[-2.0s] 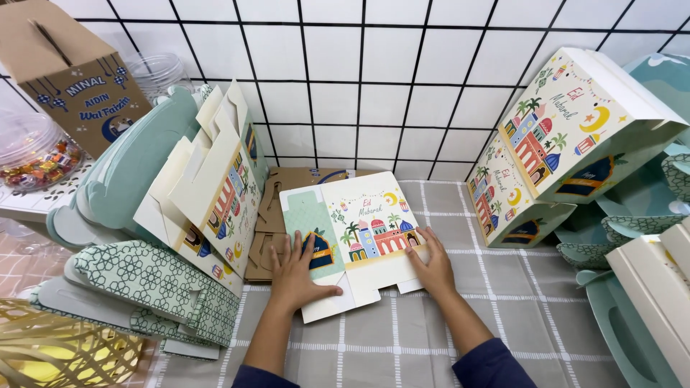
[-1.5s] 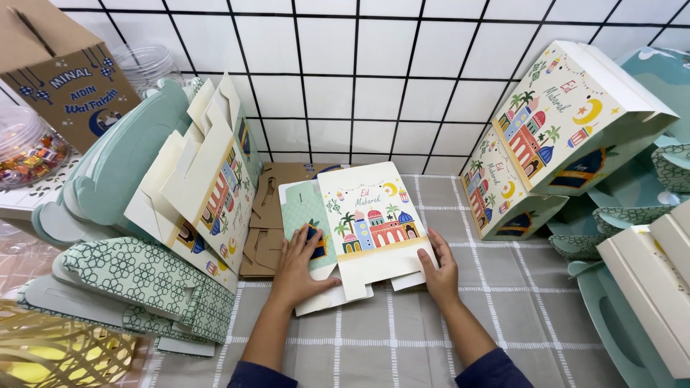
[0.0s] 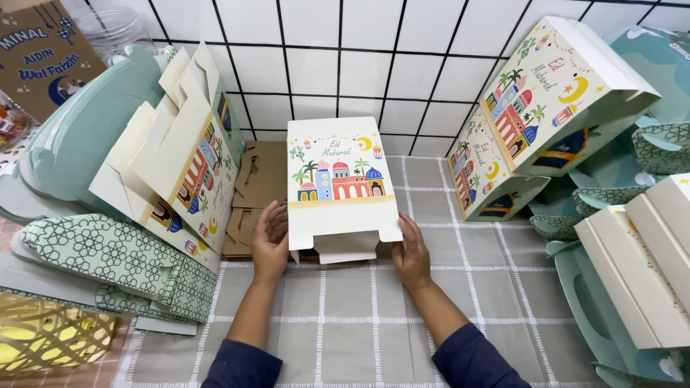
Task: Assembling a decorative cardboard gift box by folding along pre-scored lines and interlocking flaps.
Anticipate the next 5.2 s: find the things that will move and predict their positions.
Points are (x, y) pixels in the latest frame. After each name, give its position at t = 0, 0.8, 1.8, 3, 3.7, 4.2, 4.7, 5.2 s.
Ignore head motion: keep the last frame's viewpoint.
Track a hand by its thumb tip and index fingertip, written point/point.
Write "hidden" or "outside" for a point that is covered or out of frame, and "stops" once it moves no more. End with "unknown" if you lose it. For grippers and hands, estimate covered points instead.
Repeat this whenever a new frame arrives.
Eid Mubarak cardboard gift box: (339, 189) (345, 190) (342, 184) (342, 183) (334, 181) (332, 181) (340, 180) (352, 183)
left hand: (296, 230)/(279, 203) (307, 238)/(305, 223) (300, 240)/(303, 215) (309, 239)/(276, 208) (309, 223)/(289, 225) (331, 249)/(302, 216) (332, 248)/(307, 217) (348, 257)/(328, 220)
right hand: (398, 241)/(399, 220) (401, 243)/(399, 230) (368, 243)/(376, 219) (342, 253)/(336, 219) (337, 239)/(342, 212) (394, 224)/(382, 210) (361, 232)/(395, 193) (370, 219)/(400, 196)

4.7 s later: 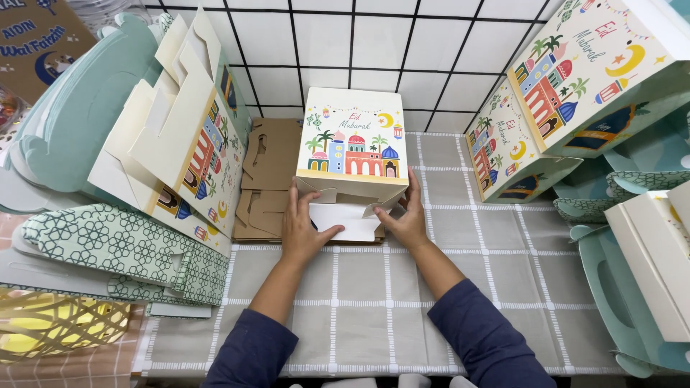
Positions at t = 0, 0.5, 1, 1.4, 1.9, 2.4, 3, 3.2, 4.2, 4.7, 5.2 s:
Eid Mubarak cardboard gift box: (353, 157) (366, 160) (370, 166) (358, 169) (360, 165) (365, 175) (356, 177) (352, 176) (351, 156) (341, 159) (345, 146)
left hand: (345, 228)/(318, 195) (361, 238)/(340, 199) (364, 241)/(345, 200) (336, 229)/(325, 189) (336, 172)/(294, 139) (342, 186)/(292, 141) (340, 195)/(290, 148) (336, 191)/(282, 145) (335, 199)/(241, 133) (306, 178)/(236, 134) (315, 189)/(303, 154)
right hand: (375, 211)/(411, 170) (384, 198)/(415, 174) (394, 187)/(424, 167) (379, 185)/(424, 147) (382, 179)/(425, 130) (393, 184)/(429, 133) (386, 193)/(427, 132) (381, 193)/(422, 131) (378, 192)/(433, 127) (400, 173)/(422, 141) (386, 177)/(387, 171)

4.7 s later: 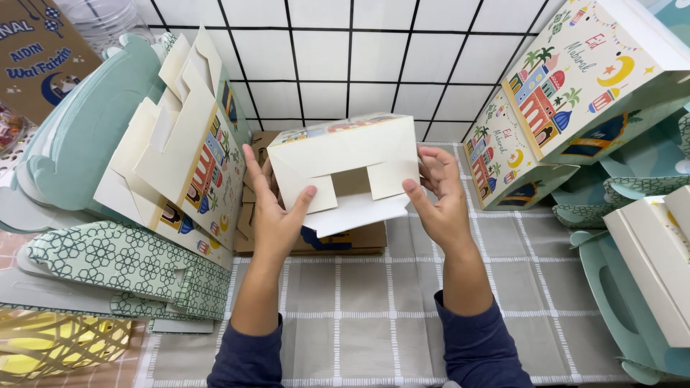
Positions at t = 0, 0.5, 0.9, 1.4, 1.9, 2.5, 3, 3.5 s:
left hand: (310, 189)/(241, 148) (320, 201)/(307, 167) (334, 196)/(325, 184) (330, 196)/(262, 149) (328, 196)/(276, 151) (332, 197)/(277, 149) (330, 190)/(274, 150) (334, 192)/(275, 149)
right hand: (404, 183)/(424, 151) (389, 187)/(390, 181) (396, 179)/(395, 193) (389, 183)/(442, 138) (389, 184)/(433, 139) (379, 185)/(430, 136) (374, 186)/(433, 133) (371, 186)/(437, 131)

